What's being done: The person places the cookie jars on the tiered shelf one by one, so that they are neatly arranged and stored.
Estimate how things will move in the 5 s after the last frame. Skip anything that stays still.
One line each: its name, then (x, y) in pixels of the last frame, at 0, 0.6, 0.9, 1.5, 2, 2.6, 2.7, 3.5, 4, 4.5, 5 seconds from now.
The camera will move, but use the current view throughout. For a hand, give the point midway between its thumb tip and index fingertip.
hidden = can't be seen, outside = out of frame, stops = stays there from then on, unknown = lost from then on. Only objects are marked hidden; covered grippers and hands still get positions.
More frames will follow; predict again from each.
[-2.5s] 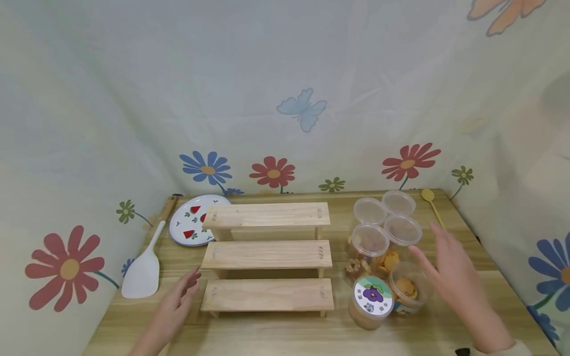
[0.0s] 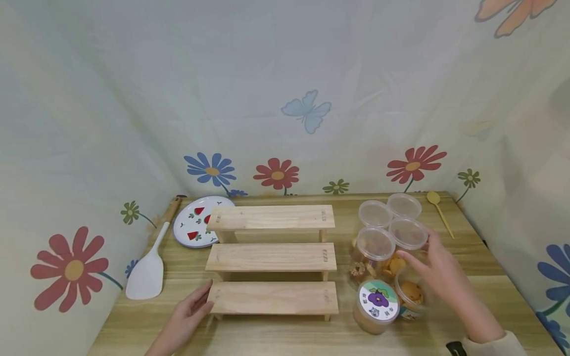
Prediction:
tall clear jar of golden round cookies: (399, 251) (402, 250) (407, 245) (415, 239) (423, 233) (431, 226) (435, 224) (443, 211) (426, 201) (402, 197) (374, 194)
right hand: (400, 236) (404, 236) (409, 231) (418, 225) (427, 218) (440, 210) (445, 209) (453, 196) (434, 188) (409, 182) (380, 181)

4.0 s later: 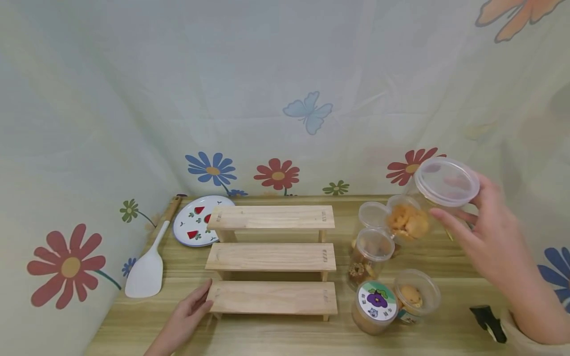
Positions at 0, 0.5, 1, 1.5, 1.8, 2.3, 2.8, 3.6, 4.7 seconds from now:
tall clear jar of golden round cookies: (427, 202) (403, 197) (375, 194) (350, 192) (335, 191) (311, 187) (287, 186) (264, 187) (243, 189)
right hand: (435, 189) (409, 182) (381, 181) (355, 177) (340, 176) (316, 169) (289, 167) (264, 164) (240, 165)

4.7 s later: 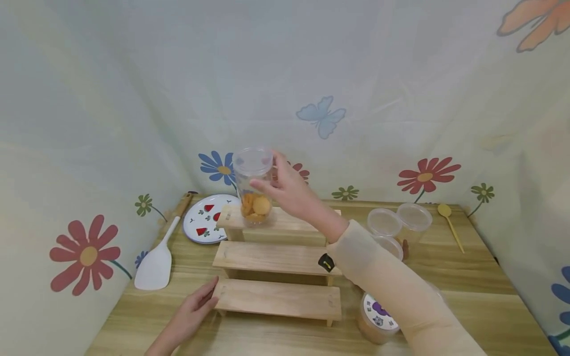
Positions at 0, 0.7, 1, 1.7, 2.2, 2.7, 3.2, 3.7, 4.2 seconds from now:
right hand: (253, 164) (244, 166) (243, 166) (247, 164) (255, 164) (272, 170) (298, 177) (325, 196) (344, 217)

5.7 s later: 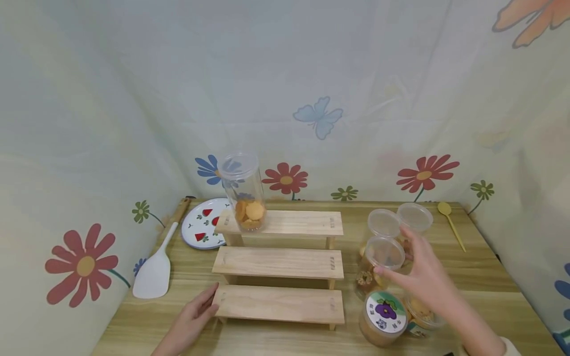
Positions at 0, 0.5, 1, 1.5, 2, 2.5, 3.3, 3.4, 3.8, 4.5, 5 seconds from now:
tall clear jar of mixed cookies with a nutty ring cookie: (376, 269) (376, 269) (376, 270) (375, 269) (378, 266) (378, 260) (380, 248) (380, 247) (370, 243) (359, 228) (341, 216)
right hand: (380, 244) (378, 250) (375, 253) (375, 252) (378, 249) (377, 241) (379, 231) (379, 230) (371, 225) (363, 212) (345, 200)

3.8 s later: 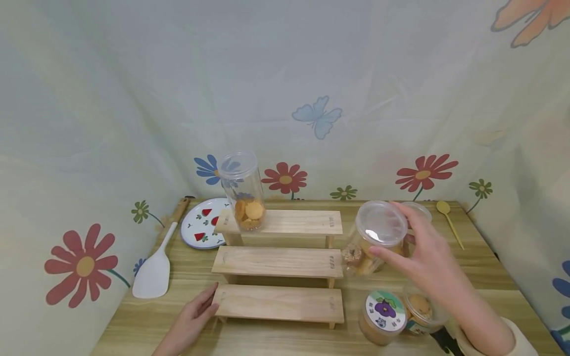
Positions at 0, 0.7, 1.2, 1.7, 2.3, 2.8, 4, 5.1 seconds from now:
tall clear jar of mixed cookies with a nutty ring cookie: (370, 242) (359, 227) (341, 215) (320, 203) (310, 195) (309, 193) stops
right hand: (370, 224) (362, 211) (344, 199) (322, 187) (309, 175) (306, 171) (301, 161) (342, 155)

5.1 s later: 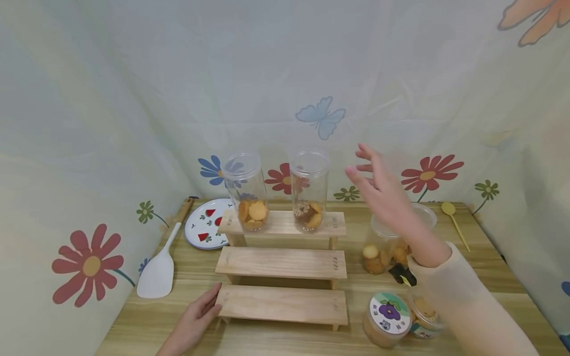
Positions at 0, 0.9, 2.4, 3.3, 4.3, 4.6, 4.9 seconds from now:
tall clear jar of golden and brown cookies: (410, 236) (410, 236) (410, 236) (415, 233) (415, 229) (420, 225) (426, 220)
right hand: (345, 156) (405, 177) (417, 219) (407, 219) (411, 217) (417, 213) (421, 210)

